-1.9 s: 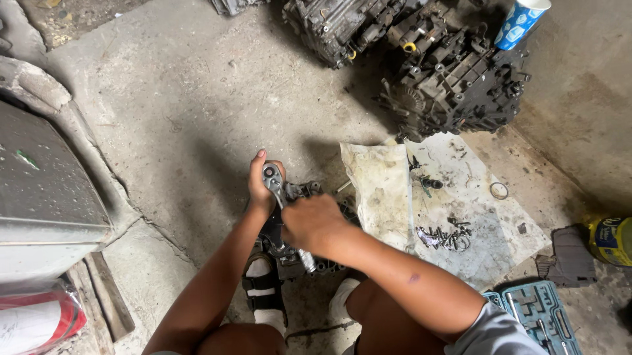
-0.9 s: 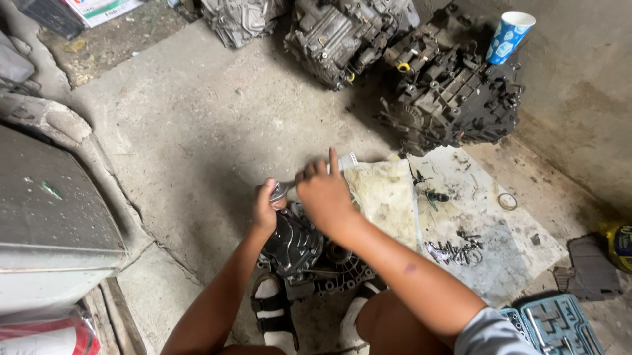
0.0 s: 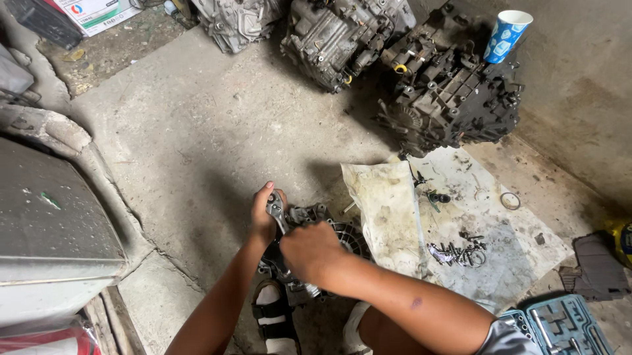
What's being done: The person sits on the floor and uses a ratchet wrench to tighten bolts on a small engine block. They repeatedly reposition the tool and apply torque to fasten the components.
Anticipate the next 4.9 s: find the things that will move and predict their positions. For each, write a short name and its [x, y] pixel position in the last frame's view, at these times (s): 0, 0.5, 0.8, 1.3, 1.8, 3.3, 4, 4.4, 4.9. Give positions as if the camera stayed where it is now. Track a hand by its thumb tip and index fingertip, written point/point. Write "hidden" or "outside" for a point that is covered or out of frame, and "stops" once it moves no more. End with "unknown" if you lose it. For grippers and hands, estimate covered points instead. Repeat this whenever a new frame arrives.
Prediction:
silver ratchet wrench: [289, 239] [284, 236] [302, 188] [303, 207] [302, 224] [296, 227] [307, 229] [306, 181] [312, 204]
left hand: [267, 185]/[275, 206] [264, 187]/[271, 208] [279, 196]/[276, 212] [268, 190]/[274, 207] [271, 182]/[275, 198] [261, 181]/[268, 203] [273, 182]/[286, 196] [287, 202]/[284, 218] [258, 181]/[276, 200]
right hand: [299, 256]/[304, 254] [302, 254]/[303, 254] [307, 196]/[307, 181] [312, 222]/[305, 215] [319, 228]/[317, 229] [315, 243]/[315, 242] [320, 247]/[326, 244] [317, 177]/[312, 171] [336, 220]/[333, 218]

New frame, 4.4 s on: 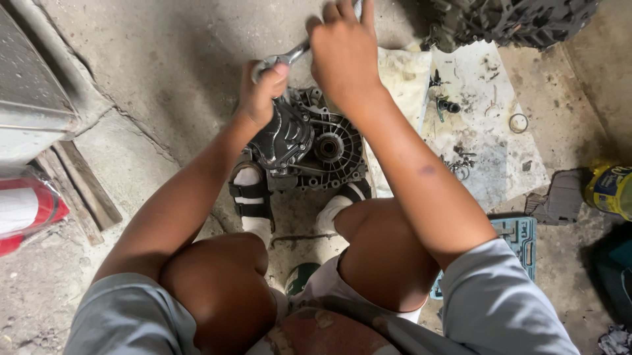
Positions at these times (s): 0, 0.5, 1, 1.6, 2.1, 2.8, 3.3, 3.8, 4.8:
silver ratchet wrench: [310, 44] [313, 79] [308, 25] [322, 38] [312, 88] [305, 37] [311, 56] [286, 20] [297, 17]
left hand: [281, 71]/[274, 92] [243, 31]/[266, 66] [257, 29]/[262, 52] [262, 30]/[268, 61] [268, 15]/[277, 48] [244, 29]/[252, 73] [230, 24]/[245, 71] [271, 39]/[266, 71] [290, 58]/[284, 81]
right hand: [327, 42]/[322, 31] [340, 106]/[336, 103] [325, 28]/[318, 17] [345, 41]/[324, 30] [325, 103]/[332, 104] [317, 50]/[320, 44] [331, 61]/[321, 56] [311, 29]/[292, 5] unknown

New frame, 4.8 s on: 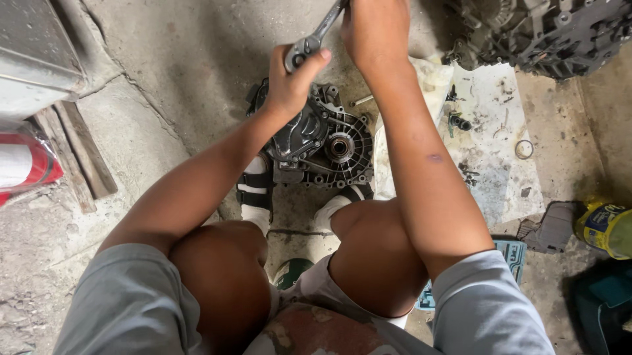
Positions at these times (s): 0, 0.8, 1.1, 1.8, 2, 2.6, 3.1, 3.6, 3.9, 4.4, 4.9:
silver ratchet wrench: [337, 12] [357, 40] [339, 12] [355, 40] [337, 10] [364, 91] [355, 27] [350, 25] [358, 35] [404, 46] [395, 65]
left hand: [322, 53]/[311, 75] [305, 41]/[302, 66] [318, 58]/[306, 76] [293, 24]/[291, 59] [329, 77]/[309, 87] [300, 36]/[309, 67] [338, 79]/[328, 93] [312, 46]/[305, 70] [304, 36]/[302, 70] [349, 45]/[338, 76] [335, 51]/[330, 83]

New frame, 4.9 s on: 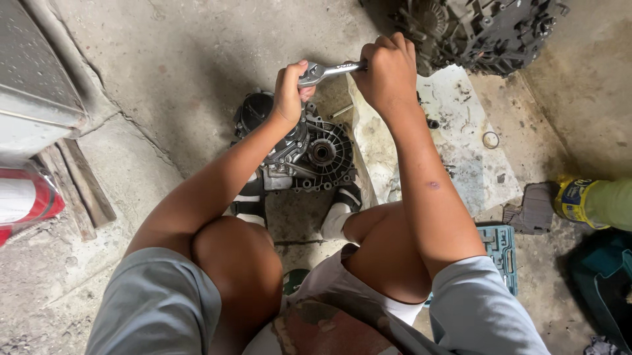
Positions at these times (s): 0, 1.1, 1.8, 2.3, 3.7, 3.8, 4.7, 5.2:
silver ratchet wrench: [354, 67] [341, 121] [351, 109] [351, 64] [351, 71] [342, 101] [345, 96] [310, 129]
left hand: [302, 61]/[302, 89] [327, 58]/[325, 79] [314, 49]/[312, 85] [327, 65]/[332, 92] [324, 77]/[319, 106] [308, 54]/[313, 92] [317, 58]/[314, 95] [292, 45]/[303, 90]
right hand: [356, 71]/[366, 67] [332, 140]/[342, 144] [348, 116]/[366, 118] [351, 67]/[346, 58] [347, 80]/[350, 71] [339, 114]/[348, 106] [342, 99]/[344, 95] [311, 147]/[327, 151]

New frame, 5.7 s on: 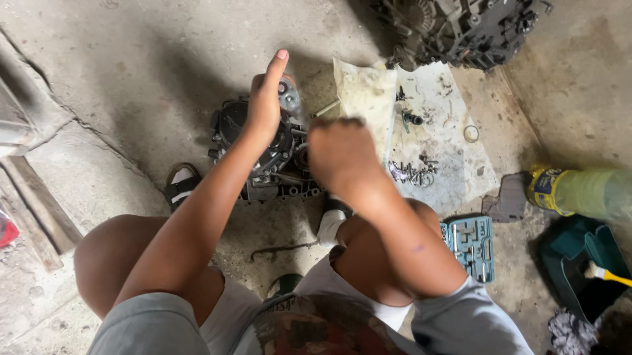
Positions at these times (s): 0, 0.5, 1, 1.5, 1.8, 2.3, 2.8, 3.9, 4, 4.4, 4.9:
silver ratchet wrench: [308, 130] [333, 81] [306, 148] [305, 118] [270, 127] [258, 113] [325, 127] [332, 120] [343, 83] [296, 142] [336, 85]
left hand: [282, 53]/[282, 98] [306, 88]/[297, 120] [279, 59]/[292, 109] [280, 90]/[306, 103] [331, 103]/[331, 86] [329, 103]/[322, 89] [310, 76]/[307, 103] [311, 81]/[308, 111] [320, 107]/[321, 101] [302, 73]/[294, 99] [312, 105]/[313, 106]
right hand: [326, 146]/[327, 145] [337, 85]/[334, 75] [294, 147]/[319, 150] [296, 108]/[311, 125] [255, 132]/[294, 141] [250, 127]/[236, 123] [312, 151]/[313, 141] [324, 131]/[331, 127] [337, 93]/[335, 77] [293, 148]/[309, 148] [333, 94]/[325, 85]

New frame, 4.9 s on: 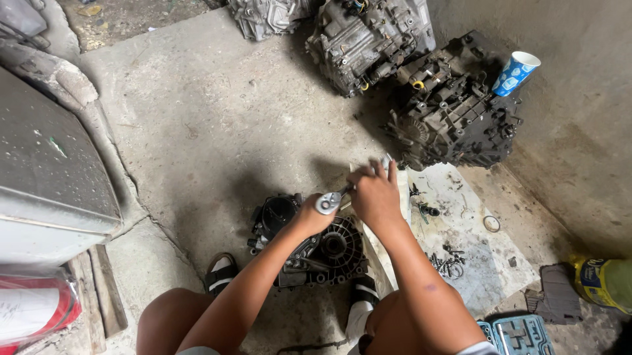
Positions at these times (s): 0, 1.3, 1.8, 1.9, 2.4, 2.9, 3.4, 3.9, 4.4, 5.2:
silver ratchet wrench: [354, 186] [326, 218] [325, 218] [324, 216] [328, 217] [346, 198] [342, 217] [332, 225] [350, 190] [345, 198]
right hand: [350, 192]/[344, 186] [330, 241]/[334, 240] [326, 232]/[328, 235] [327, 230]/[327, 233] [329, 236]/[333, 237] [347, 207]/[349, 191] [346, 219]/[334, 192] [335, 232]/[341, 236] [356, 194]/[344, 186] [340, 203]/[339, 193]

